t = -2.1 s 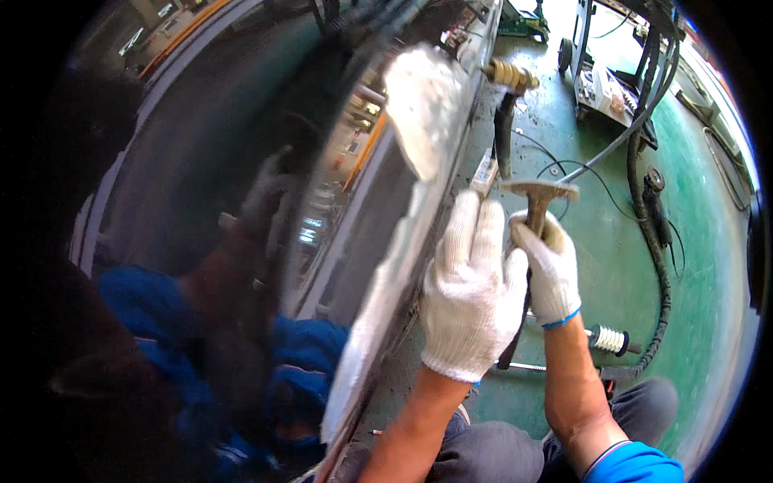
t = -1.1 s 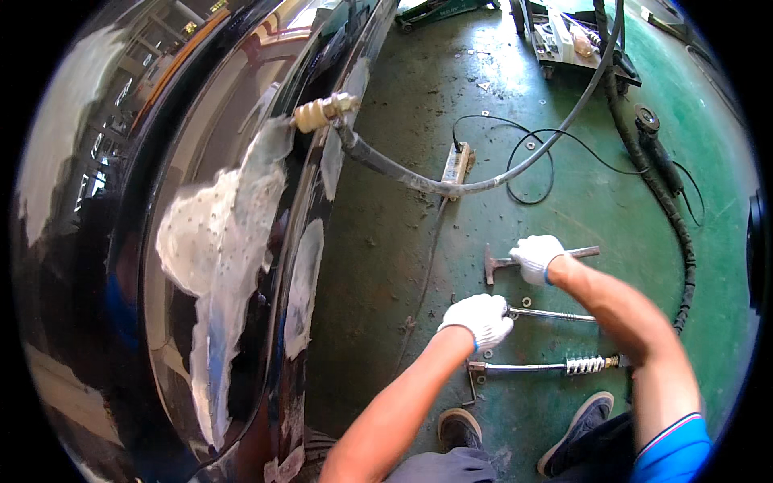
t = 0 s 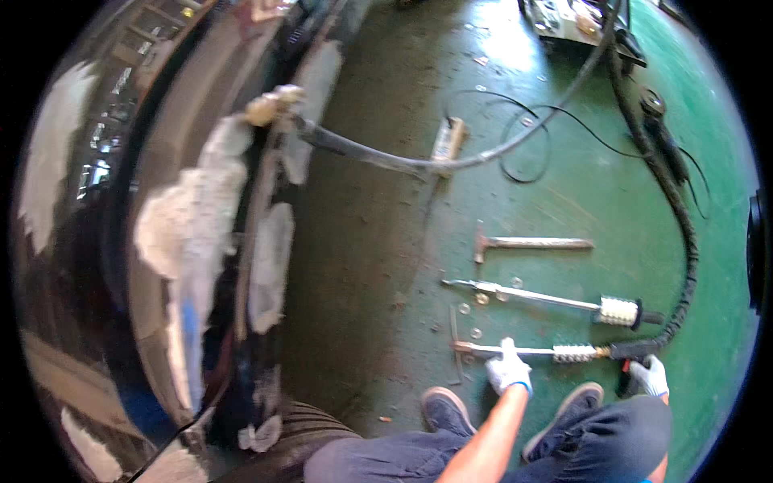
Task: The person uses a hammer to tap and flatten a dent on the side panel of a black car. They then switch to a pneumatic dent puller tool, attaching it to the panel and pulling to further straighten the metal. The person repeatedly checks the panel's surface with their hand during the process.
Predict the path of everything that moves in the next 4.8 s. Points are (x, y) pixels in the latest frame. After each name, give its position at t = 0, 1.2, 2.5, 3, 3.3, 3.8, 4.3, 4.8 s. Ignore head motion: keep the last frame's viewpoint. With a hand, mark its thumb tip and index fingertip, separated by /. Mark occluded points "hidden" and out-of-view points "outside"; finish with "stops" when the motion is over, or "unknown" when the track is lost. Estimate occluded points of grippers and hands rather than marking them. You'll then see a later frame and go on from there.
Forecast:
slide-hammer dent puller gun with copper tip and cable: (546, 351) (491, 214) (479, 217) (486, 227) (474, 213) (467, 214) (466, 221) (466, 229)
left hand: (504, 337)/(507, 348) (418, 144)/(473, 196) (519, 179)/(547, 165) (326, 208)/(428, 243) (383, 190)/(474, 186) (363, 183)/(452, 184) (360, 190)/(454, 190) (421, 207)/(485, 179)
right hand: (632, 364)/(640, 362) (687, 343)/(664, 278) (679, 326)/(665, 280) (686, 320)/(684, 296) (661, 330)/(653, 309) (656, 331)/(656, 306) (652, 353)/(650, 318) (660, 360)/(668, 314)

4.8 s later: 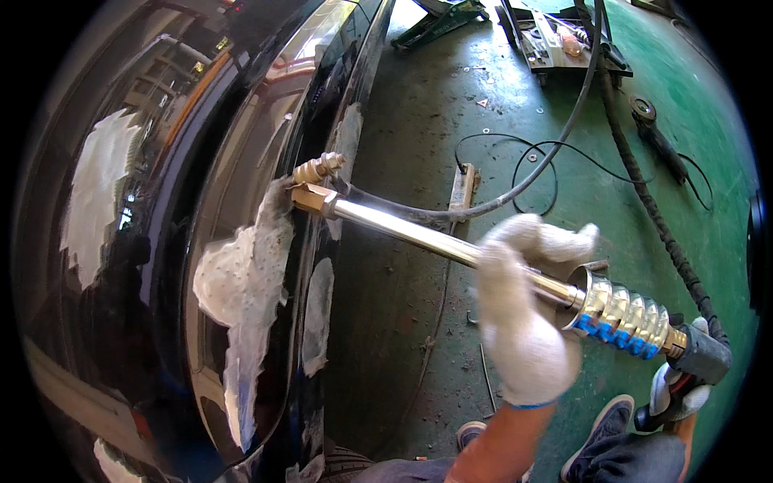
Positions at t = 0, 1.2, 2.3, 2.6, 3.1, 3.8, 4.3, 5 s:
slide-hammer dent puller gun with copper tip and cable: (507, 268) (510, 275) outside outside (476, 274) (451, 282) (447, 293) (446, 287)
left hand: (482, 253)/(529, 224) (502, 258)/(537, 241) (208, 350)/(149, 249) (243, 319)/(180, 244) (268, 150)/(394, 73) (277, 175)/(376, 118) (543, 146)/(553, 121) (507, 174)/(499, 119)
right hand: (686, 360)/(690, 317) (668, 374)/(663, 337) (745, 193)/(685, 108) unknown

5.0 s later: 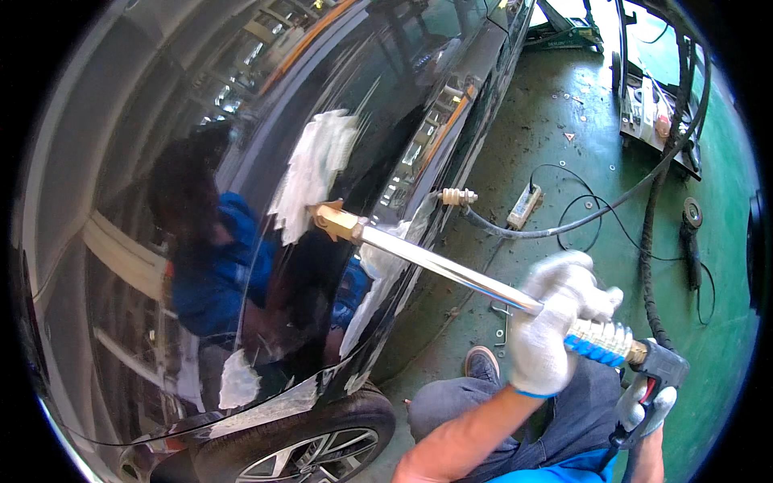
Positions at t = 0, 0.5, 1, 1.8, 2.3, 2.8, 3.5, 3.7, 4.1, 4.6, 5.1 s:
slide-hammer dent puller gun with copper tip and cable: (501, 291) (531, 291) (514, 283) (512, 282) (498, 284) (501, 277) (517, 269) (513, 264) (509, 268) (504, 268) (516, 269)
left hand: (552, 276)/(563, 246) (335, 192)/(370, 231) (343, 174)/(379, 188) (353, 181)/(392, 177) (547, 266)/(558, 250) (466, 228)/(492, 213) (361, 171)/(382, 167) (351, 169)/(371, 161) (348, 173)/(370, 160) (535, 238)/(550, 234) (311, 177)/(348, 169)
right hand: (677, 397)/(641, 375) (655, 381)/(657, 370) (673, 378)/(645, 382) (666, 386)/(641, 385) (660, 385)/(633, 383) (664, 381)/(641, 380) (665, 386)/(640, 387) (664, 380)/(641, 381) (661, 383)/(638, 384) (662, 383)/(636, 376) (671, 385)/(650, 381)

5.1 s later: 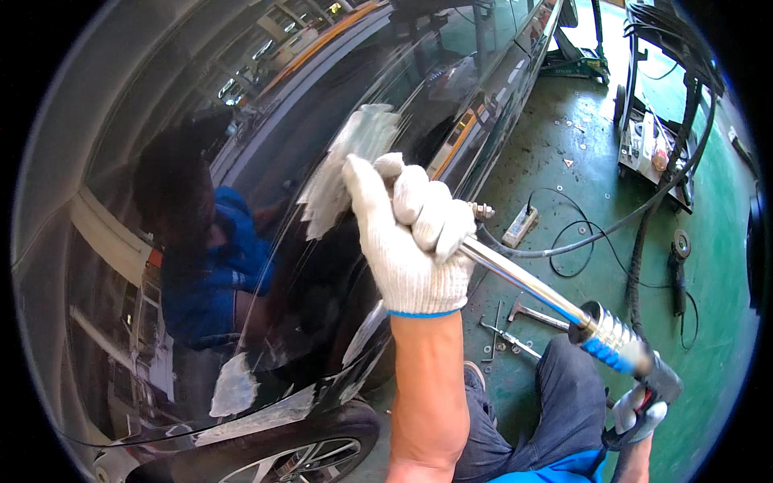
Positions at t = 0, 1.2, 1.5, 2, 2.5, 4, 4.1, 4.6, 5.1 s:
slide-hammer dent puller gun with copper tip and cable: (529, 285) (508, 297) (511, 299) (499, 295) (516, 301) (500, 301) (499, 298) (510, 301) (502, 302)
left hand: (340, 171)/(388, 167) (352, 197)/(383, 182) (345, 199)/(379, 181) (552, 271)/(562, 258) (320, 197)/(367, 205) (578, 284)/(586, 278) (573, 286)/(577, 271) (317, 207)/(353, 216) (344, 205)/(373, 206)

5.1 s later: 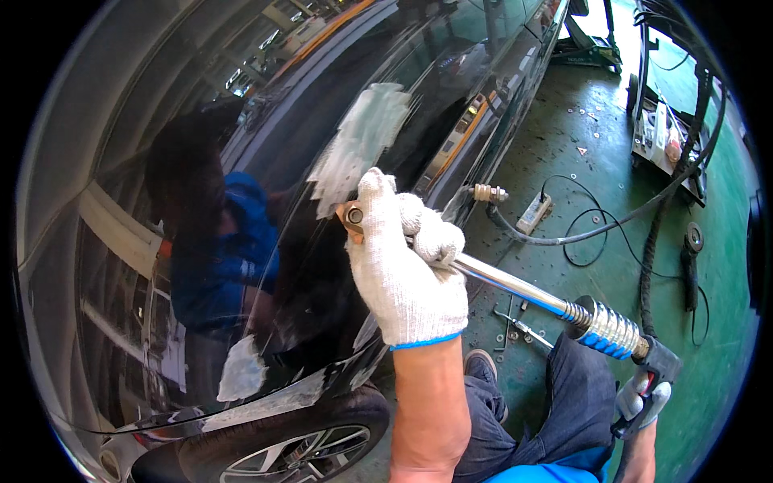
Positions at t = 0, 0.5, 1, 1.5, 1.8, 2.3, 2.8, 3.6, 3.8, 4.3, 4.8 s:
slide-hammer dent puller gun with copper tip and cable: (517, 286) (519, 290) (509, 294) (505, 292) (508, 296) (515, 290) (531, 293) (517, 291) (517, 292) (511, 289) (519, 288)
left hand: (357, 183)/(387, 185) (368, 194)/(398, 180) (575, 268)/(585, 262) (574, 269)/(586, 262) (575, 272)/(586, 265) (571, 262)/(573, 238) (340, 189)/(376, 191) (348, 184)/(376, 184) (349, 184)/(377, 185) (578, 280)/(584, 269) (342, 190)/(381, 189)
right hand: (662, 386)/(641, 387) (662, 390)/(640, 390) (658, 388)/(637, 361) (658, 388)/(637, 391) (657, 390)/(637, 393) (661, 391)/(641, 382) (658, 389)/(642, 381) (661, 389)/(639, 390) (661, 390)/(640, 394) (659, 389)/(639, 385) (663, 396)/(643, 396)

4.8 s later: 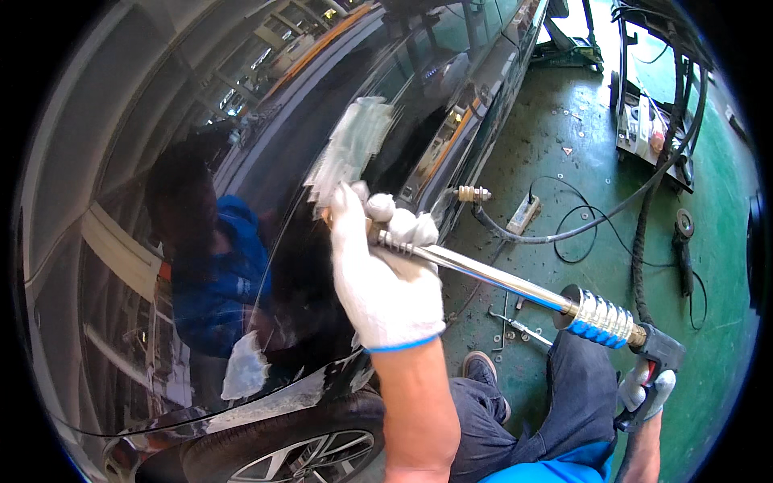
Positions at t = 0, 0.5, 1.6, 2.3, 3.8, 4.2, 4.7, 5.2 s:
slide-hammer dent puller gun with copper tip and cable: (505, 281) (502, 292) (497, 288) (484, 298) (509, 313) (510, 300) (536, 221) (595, 210)
left hand: (329, 195)/(365, 193) (343, 193)/(369, 194) (562, 257)/(571, 246) (550, 264)/(563, 255) (286, 208)/(332, 225) (402, 158)/(370, 134) (296, 118)/(281, 33) (345, 263)/(349, 180)
right hand: (664, 378)/(644, 380) (660, 377)/(636, 379) (655, 374)/(630, 369) (652, 374)/(628, 343) (638, 382)/(629, 348) (619, 383)/(599, 380) (619, 351)/(612, 361) (623, 364)/(616, 373)

